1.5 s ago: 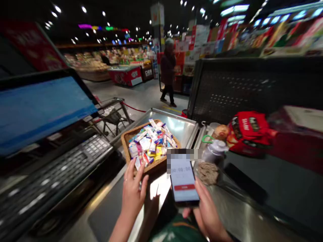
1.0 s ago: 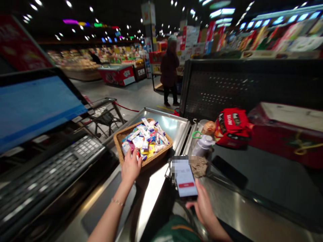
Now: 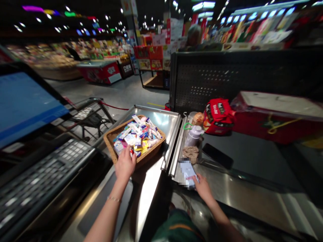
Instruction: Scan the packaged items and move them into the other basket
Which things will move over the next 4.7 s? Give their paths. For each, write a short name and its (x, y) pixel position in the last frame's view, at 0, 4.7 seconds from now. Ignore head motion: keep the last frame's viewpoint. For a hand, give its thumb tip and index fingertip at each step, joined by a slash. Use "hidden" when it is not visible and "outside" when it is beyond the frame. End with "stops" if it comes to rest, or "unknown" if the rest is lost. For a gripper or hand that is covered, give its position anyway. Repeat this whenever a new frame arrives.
left hand: (134, 153)/(130, 145) (92, 173)/(91, 173)

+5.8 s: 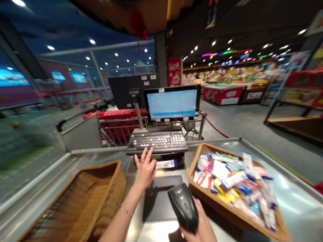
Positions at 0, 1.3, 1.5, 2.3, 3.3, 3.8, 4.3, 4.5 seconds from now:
black barcode scanner: (183, 206) hidden hidden (169, 211) (164, 215) stops
white snack packet with blue ends: (166, 164) (152, 163) (151, 163) (141, 164) (129, 167) (121, 169) (111, 172) (107, 173)
left hand: (155, 167)/(156, 165) (142, 168)/(143, 165) (141, 168)/(141, 166) (131, 170)/(131, 168) (119, 175)/(119, 171) (111, 178)/(111, 175) (100, 182)/(101, 180) (97, 184)/(97, 181)

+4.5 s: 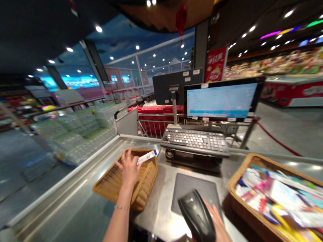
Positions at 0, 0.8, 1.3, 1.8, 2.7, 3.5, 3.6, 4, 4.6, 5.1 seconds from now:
black barcode scanner: (196, 214) (196, 215) (198, 216) (200, 216) (205, 221) (213, 222) (215, 222) (221, 225) (238, 233) (251, 241)
white snack packet with blue ends: (146, 157) (144, 168) (144, 168) (144, 168) hidden hidden hidden hidden hidden hidden
left hand: (140, 163)/(139, 161) (138, 163)/(137, 160) (146, 162)/(146, 158) (157, 160)/(158, 156) (178, 160)/(179, 156) (198, 166)/(199, 162) (201, 167)/(203, 163) (216, 173)/(219, 169) (248, 185)/(250, 183) (272, 198)/(274, 194)
right hand: (192, 231)/(191, 201) (193, 233)/(192, 201) (195, 234)/(193, 202) (197, 235)/(197, 202) (205, 241)/(201, 205) outside/(209, 207) outside/(212, 207) outside/(219, 209) outside/(235, 215) outside/(250, 223)

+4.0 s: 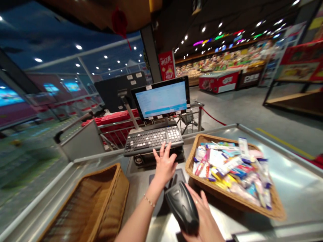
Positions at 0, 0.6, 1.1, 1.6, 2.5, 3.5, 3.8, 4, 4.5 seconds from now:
black barcode scanner: (182, 207) (193, 206) (201, 206) (208, 208) (211, 206) (210, 207) (210, 207) (209, 208) (205, 207)
white snack packet with blue ends: (230, 165) (230, 165) (230, 165) (230, 165) (233, 161) (235, 167) (235, 168) (235, 169) (220, 164)
left hand: (175, 163)/(176, 159) (195, 163)/(196, 160) (209, 165)/(209, 161) (226, 169)/(224, 164) (236, 165)/(228, 161) (236, 177)/(227, 169) (234, 179)/(226, 170) (231, 177)/(225, 170) (215, 169)/(212, 166)
right hand: (184, 226)/(180, 194) (193, 223)/(190, 192) (200, 220)/(199, 192) (204, 220)/(206, 193) (206, 218)/(207, 192) unknown

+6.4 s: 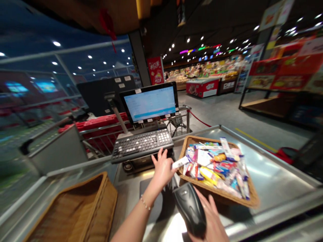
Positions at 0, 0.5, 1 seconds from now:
black barcode scanner: (190, 209) (185, 208) (181, 211)
white snack packet with blue ends: (180, 163) (172, 165) (163, 167)
left hand: (175, 169)/(173, 167) (165, 172)/(164, 170) (156, 175)/(156, 174)
right hand: (189, 224)/(184, 196) (186, 224)/(181, 198) (182, 227)/(178, 199)

